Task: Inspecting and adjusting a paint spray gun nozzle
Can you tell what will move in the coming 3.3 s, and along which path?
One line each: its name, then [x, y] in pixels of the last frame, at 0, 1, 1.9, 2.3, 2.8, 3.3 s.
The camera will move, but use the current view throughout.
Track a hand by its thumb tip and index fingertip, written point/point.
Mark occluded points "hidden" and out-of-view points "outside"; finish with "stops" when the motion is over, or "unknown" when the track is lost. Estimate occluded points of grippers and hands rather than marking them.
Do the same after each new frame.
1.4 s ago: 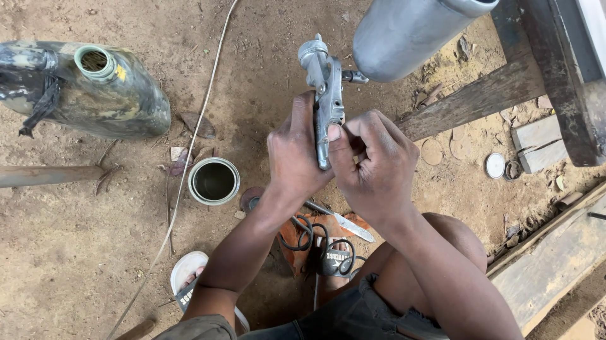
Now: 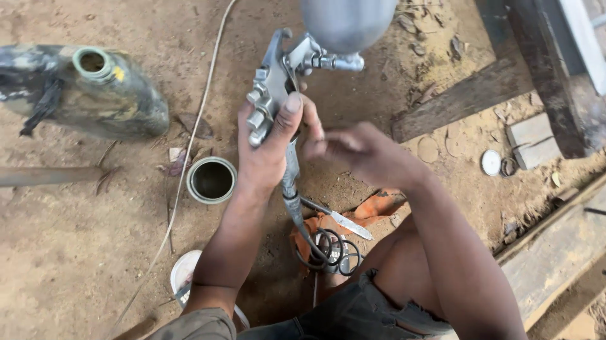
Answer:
silver paint spray gun with cup and hose: [289, 71] [269, 67] [286, 72] [350, 102] [348, 96] [349, 103]
left hand: [297, 101]/[305, 89] [273, 87]/[292, 86] [286, 99]/[302, 103] [339, 134]/[352, 136] [338, 131]/[341, 133] [334, 132]/[346, 136]
right hand: [319, 148]/[306, 151] [294, 178]/[292, 174] [327, 153]/[320, 152] [429, 55]/[402, 40] [401, 74]/[378, 52] [394, 75]/[361, 64]

